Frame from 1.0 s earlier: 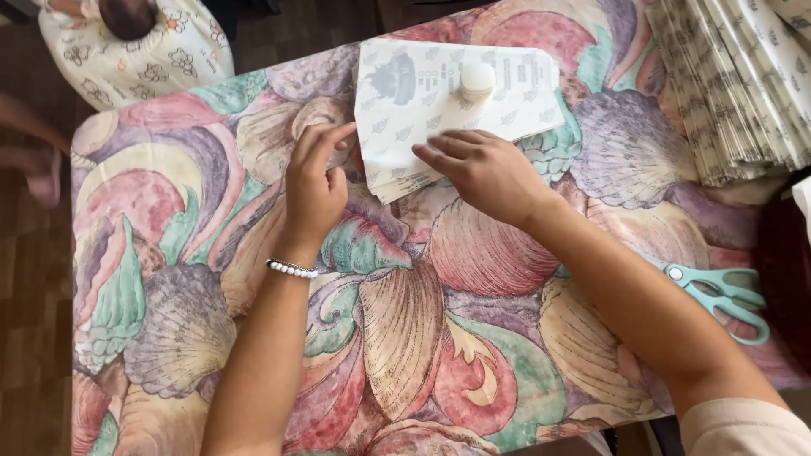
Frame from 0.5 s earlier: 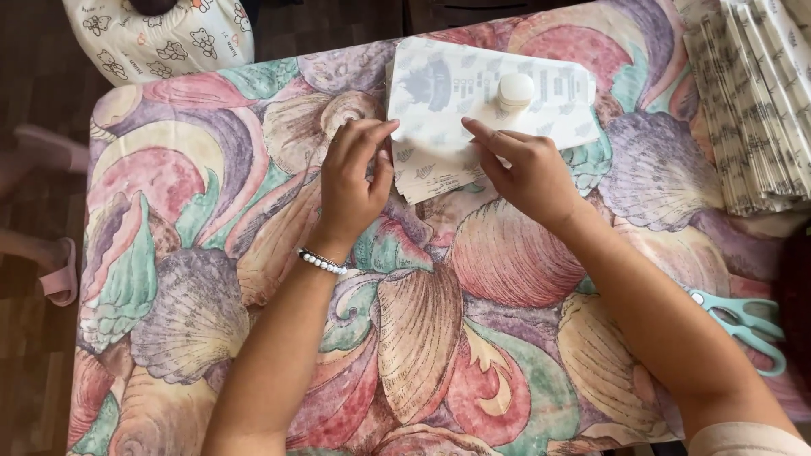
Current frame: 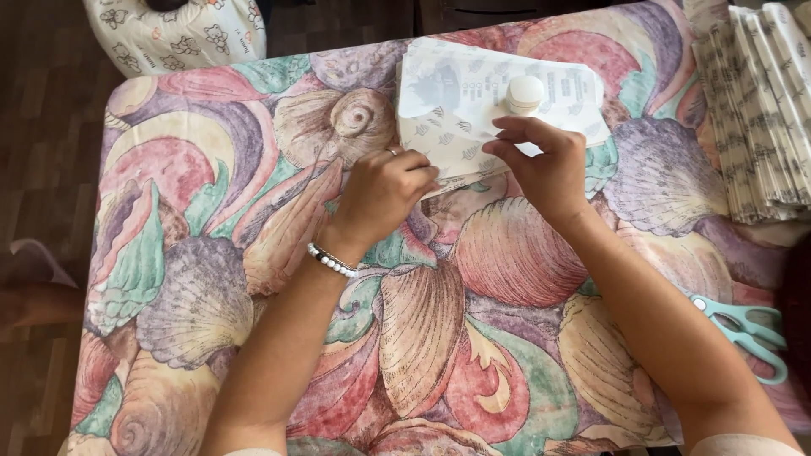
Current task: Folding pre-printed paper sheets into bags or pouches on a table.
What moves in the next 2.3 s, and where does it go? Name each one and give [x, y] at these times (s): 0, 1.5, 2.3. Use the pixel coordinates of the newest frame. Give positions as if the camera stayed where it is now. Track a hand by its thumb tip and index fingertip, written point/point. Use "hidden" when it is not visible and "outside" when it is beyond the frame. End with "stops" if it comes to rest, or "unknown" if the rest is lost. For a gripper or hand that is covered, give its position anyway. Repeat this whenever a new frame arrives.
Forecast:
bunch of white printed paper sheets: [489, 110] [483, 106] [438, 170]
small white round jar: [525, 95] [525, 95] [483, 132]
left hand: [437, 185]/[436, 182] [430, 170]/[427, 171] [388, 144]/[388, 135]
right hand: [490, 143]/[495, 124] [468, 146]/[466, 143] [438, 197]/[438, 162]

